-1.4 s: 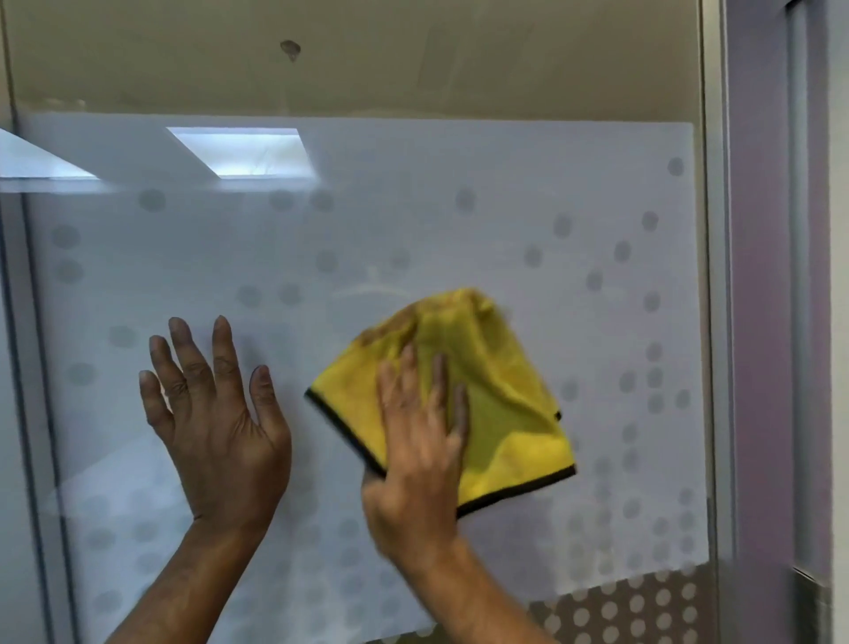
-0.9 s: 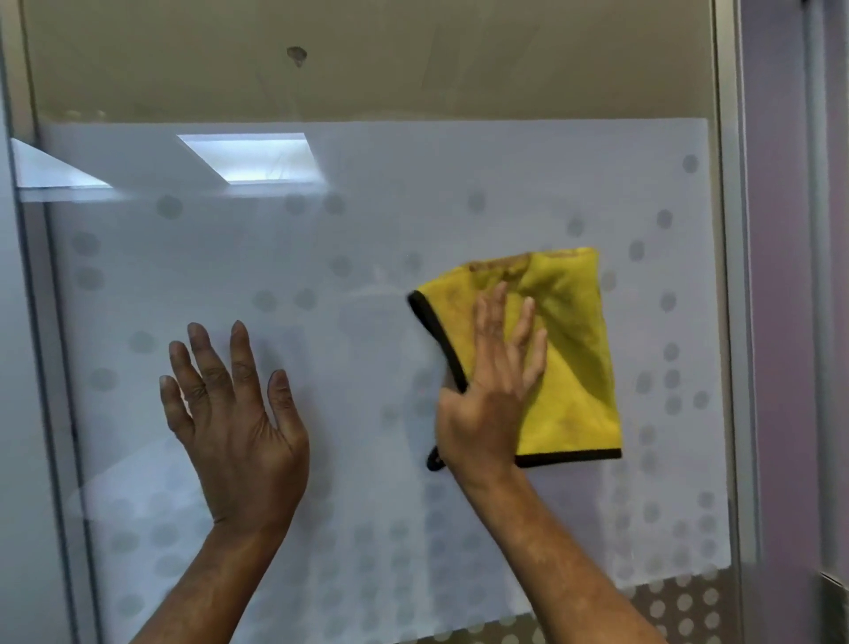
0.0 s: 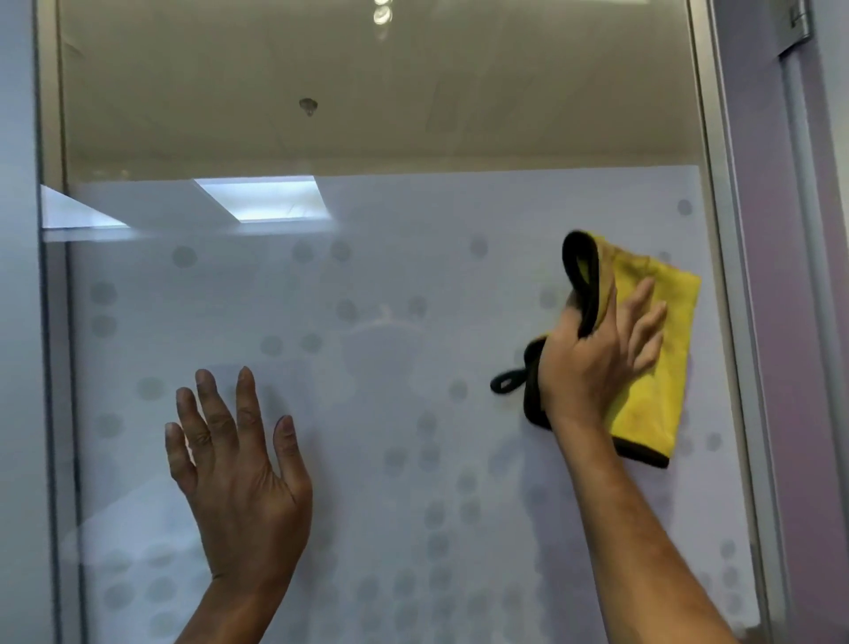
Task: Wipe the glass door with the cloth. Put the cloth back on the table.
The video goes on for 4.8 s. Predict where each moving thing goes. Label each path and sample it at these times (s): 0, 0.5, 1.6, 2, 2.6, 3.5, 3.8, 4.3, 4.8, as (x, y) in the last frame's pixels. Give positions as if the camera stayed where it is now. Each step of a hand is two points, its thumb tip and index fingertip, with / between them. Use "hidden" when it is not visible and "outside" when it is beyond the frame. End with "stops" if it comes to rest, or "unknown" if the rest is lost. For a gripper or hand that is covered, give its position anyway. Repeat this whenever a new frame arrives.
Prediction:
yellow cloth with black trim: (621, 348) (402, 349) outside hidden hidden hidden hidden hidden hidden
left hand: (275, 421)/(229, 374) (262, 425)/(229, 376) outside unknown
right hand: (572, 305)/(612, 278) (336, 388)/(336, 318) outside unknown

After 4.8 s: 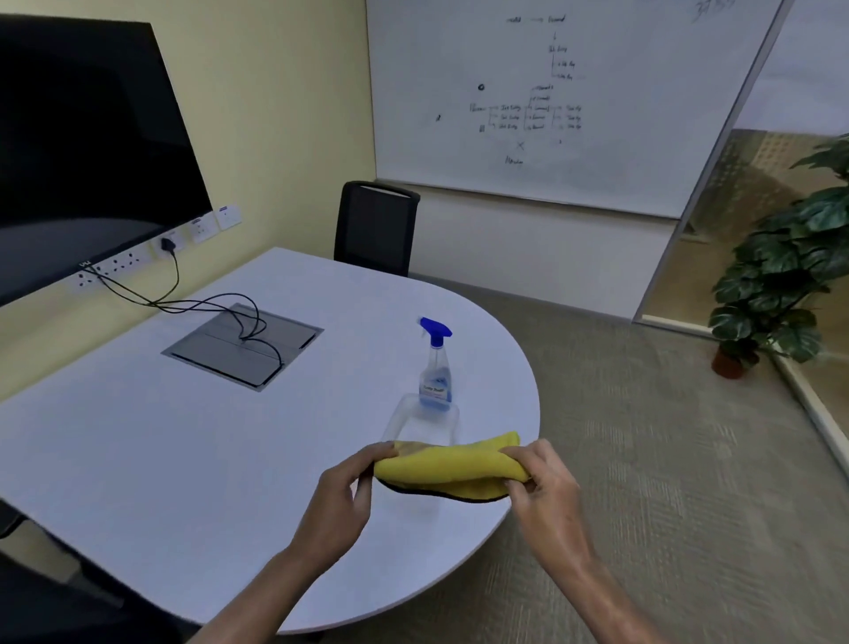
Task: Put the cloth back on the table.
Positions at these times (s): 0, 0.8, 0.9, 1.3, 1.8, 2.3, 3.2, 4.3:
yellow cloth with black trim: (451, 469) (418, 452) (415, 451) (418, 444) (417, 439) (413, 452) (415, 459) (415, 459)
clear spray bottle with blue trigger: (436, 369) (436, 369) (436, 369) (436, 369) (436, 369) (436, 369) (436, 369) (439, 345)
left hand: (366, 477)/(399, 448) (387, 434)/(385, 435) (385, 432)/(383, 429) (380, 424)/(381, 422) (389, 422)/(387, 422) (395, 430)/(391, 426) (405, 406)/(401, 399) (432, 343)/(429, 328)
right hand: (512, 480)/(496, 457) (445, 476)/(453, 450) (440, 456)/(457, 437) (455, 435)/(467, 428) (448, 433)/(450, 424) (435, 439)/(438, 436) (437, 403)/(446, 397) (434, 343)/(438, 328)

